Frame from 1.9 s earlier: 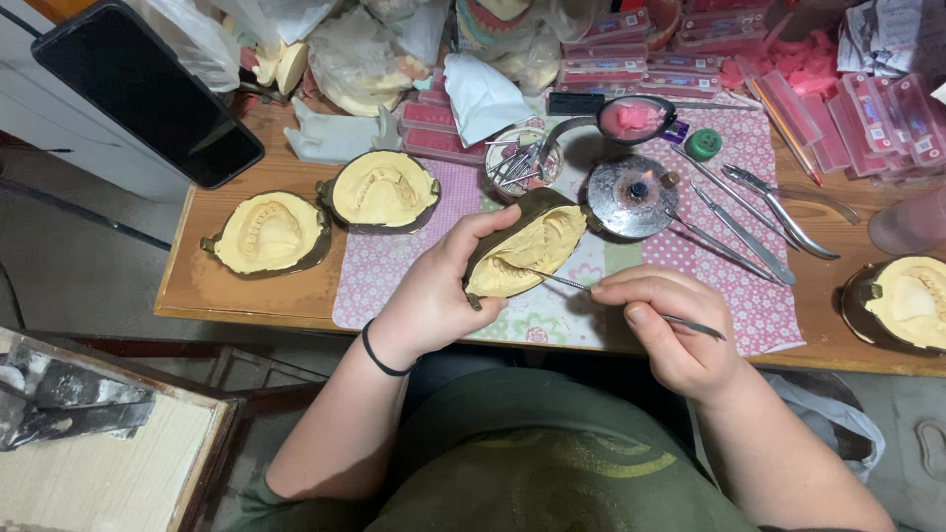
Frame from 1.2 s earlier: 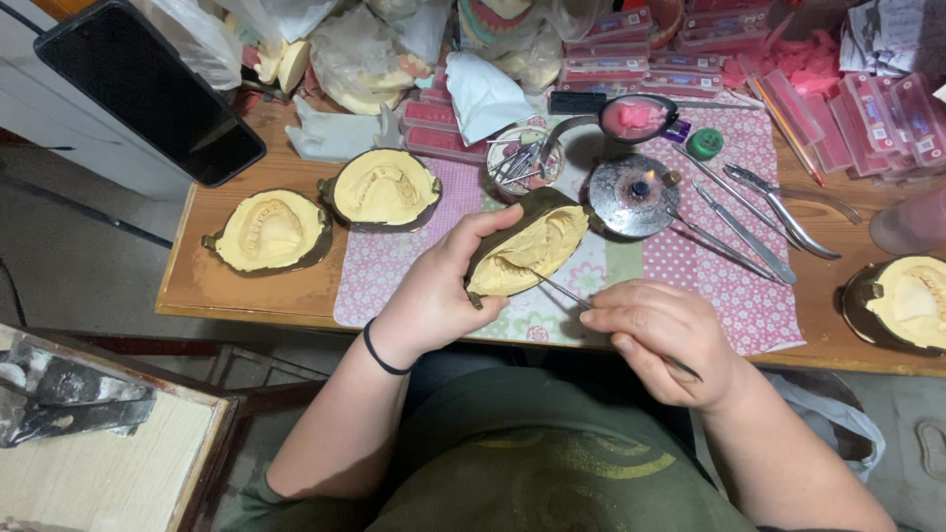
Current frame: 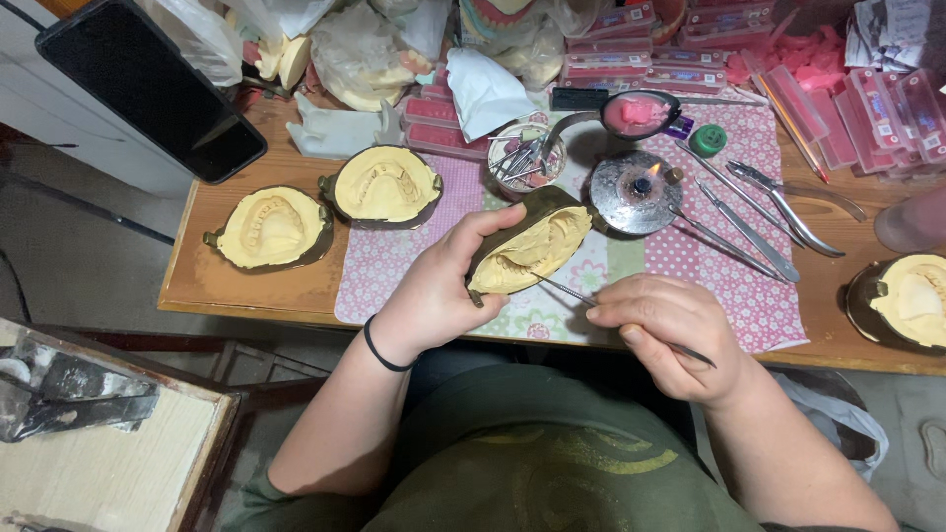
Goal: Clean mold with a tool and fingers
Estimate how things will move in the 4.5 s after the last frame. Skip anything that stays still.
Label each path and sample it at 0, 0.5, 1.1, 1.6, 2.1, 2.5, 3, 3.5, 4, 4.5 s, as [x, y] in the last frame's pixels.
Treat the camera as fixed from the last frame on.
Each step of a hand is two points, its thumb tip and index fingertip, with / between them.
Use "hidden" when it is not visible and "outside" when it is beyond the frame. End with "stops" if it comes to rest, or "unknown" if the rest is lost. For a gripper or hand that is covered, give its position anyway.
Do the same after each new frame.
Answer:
thin double-ended metal carving tool: [621, 318] [644, 317] [624, 314] [628, 307] [613, 319] [603, 327] [637, 314] [647, 312] [649, 317] [665, 292]
right hand: [627, 329]/[594, 320] [653, 328]/[617, 317] [632, 319]/[601, 313] [631, 316]/[601, 301] [612, 336]/[586, 314] [602, 351]/[580, 328] [648, 328]/[613, 312] [651, 318]/[618, 311] [650, 316]/[621, 316] [658, 283]/[635, 287]

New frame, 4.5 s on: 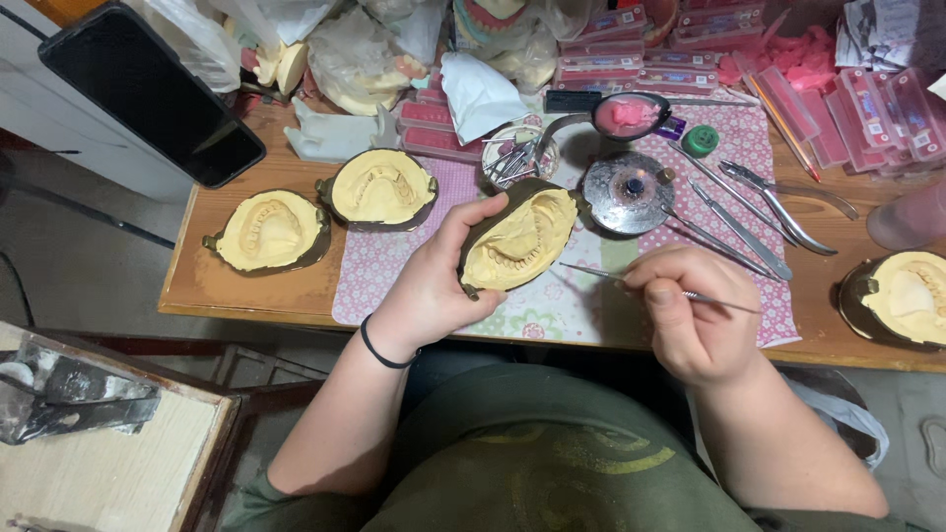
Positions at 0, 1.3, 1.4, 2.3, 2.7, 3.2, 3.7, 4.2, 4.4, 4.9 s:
thin double-ended metal carving tool: [659, 288] [621, 291] [618, 292] [763, 200] stops
left hand: [499, 298]/[501, 202] [508, 311]/[503, 203] stops
right hand: [652, 279]/[630, 283] [621, 288]/[601, 291] [619, 288]/[599, 291] [792, 182]/[755, 190] stops

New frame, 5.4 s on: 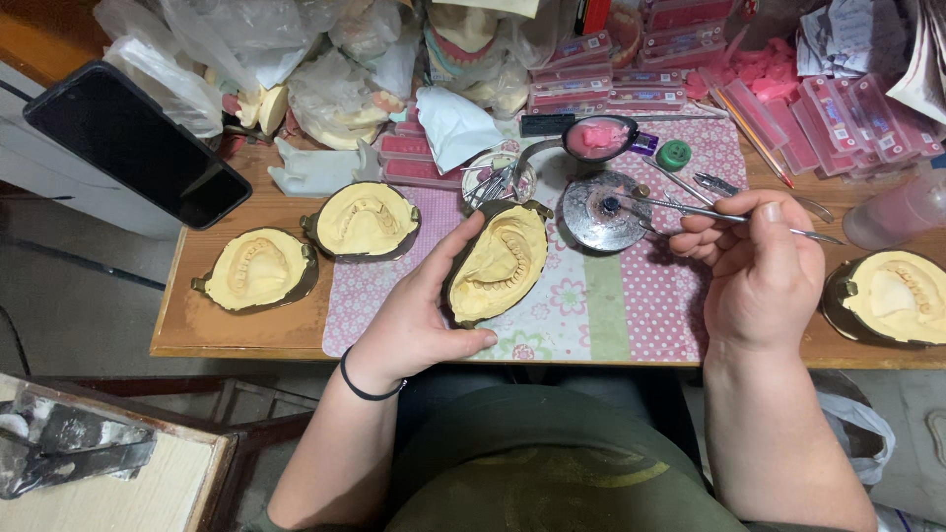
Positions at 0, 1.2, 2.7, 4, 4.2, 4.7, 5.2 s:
thin double-ended metal carving tool: [733, 219] [733, 218] [734, 218] [736, 219] [735, 219] [726, 223] [605, 316]
right hand: [763, 204]/[727, 208] [760, 202]/[725, 208] [761, 201]/[726, 206] [762, 201]/[724, 208] [761, 201]/[726, 208] [771, 211]/[730, 215] [617, 314]/[593, 314]

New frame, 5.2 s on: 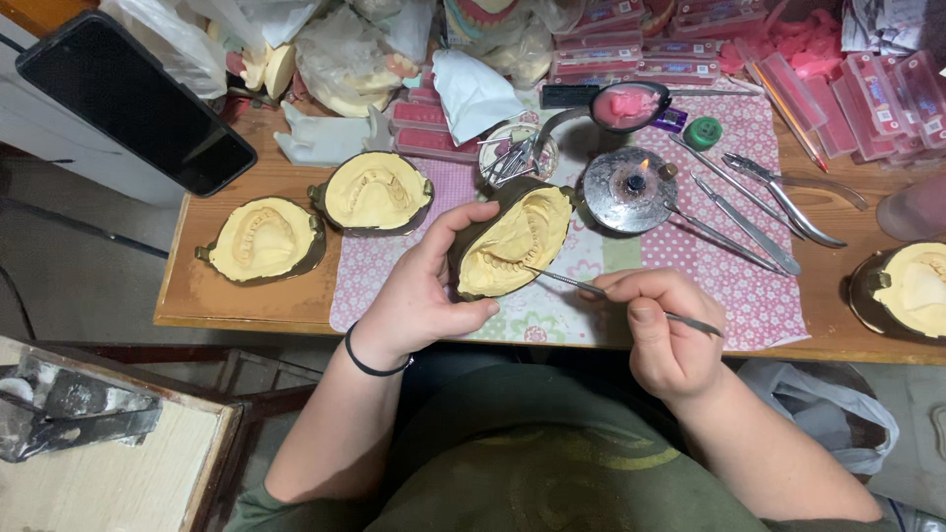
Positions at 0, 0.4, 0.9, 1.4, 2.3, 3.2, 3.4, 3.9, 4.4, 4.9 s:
thin double-ended metal carving tool: [622, 300] [620, 297] [613, 300] [591, 277] [606, 277] [611, 279] [599, 326] [621, 301] [622, 284] [624, 280]
right hand: [636, 298]/[609, 298] [631, 294]/[605, 298] [613, 293]/[595, 301] [572, 269]/[584, 289] [598, 267]/[561, 280] [601, 266]/[572, 268] [597, 333]/[562, 317] [623, 306]/[600, 294] [620, 286]/[595, 283] [620, 283]/[593, 282]

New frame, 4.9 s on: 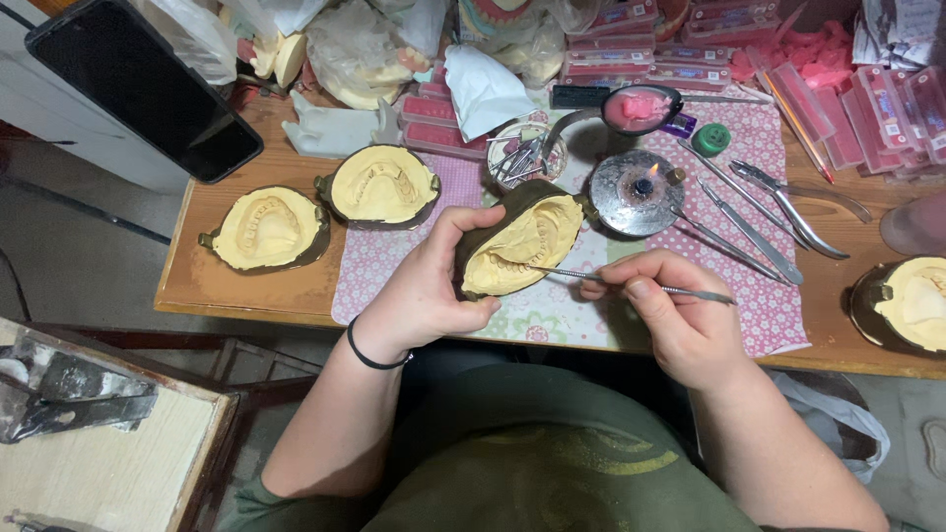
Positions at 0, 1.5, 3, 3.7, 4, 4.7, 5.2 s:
thin double-ended metal carving tool: [630, 282] [600, 336] [644, 280] [633, 276] [630, 277] [624, 273] [628, 313]
right hand: [626, 285]/[599, 283] [600, 356]/[581, 333] [627, 267]/[610, 275] [640, 269]/[614, 276] [635, 269]/[610, 278] [601, 261]/[594, 271] [625, 308]/[602, 303]

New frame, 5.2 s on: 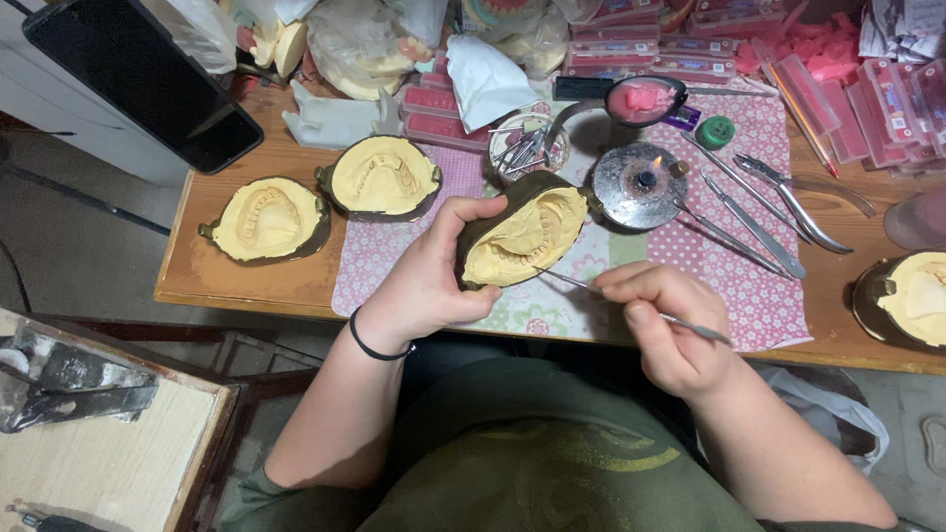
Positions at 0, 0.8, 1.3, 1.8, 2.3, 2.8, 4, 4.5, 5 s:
thin double-ended metal carving tool: [631, 304] [766, 199] [762, 197] [778, 202] [778, 202] stops
left hand: [496, 289]/[497, 203] [511, 314]/[500, 180] [501, 315]/[509, 195] [499, 323]/[513, 172] [510, 312]/[514, 172] [507, 310]/[508, 168] [510, 307]/[501, 164] [511, 307]/[498, 159] [506, 307]/[502, 172]
right hand: [629, 299]/[605, 295] [814, 181]/[758, 186] [824, 182]/[763, 185] [818, 183]/[767, 185] [811, 186]/[767, 191] stops

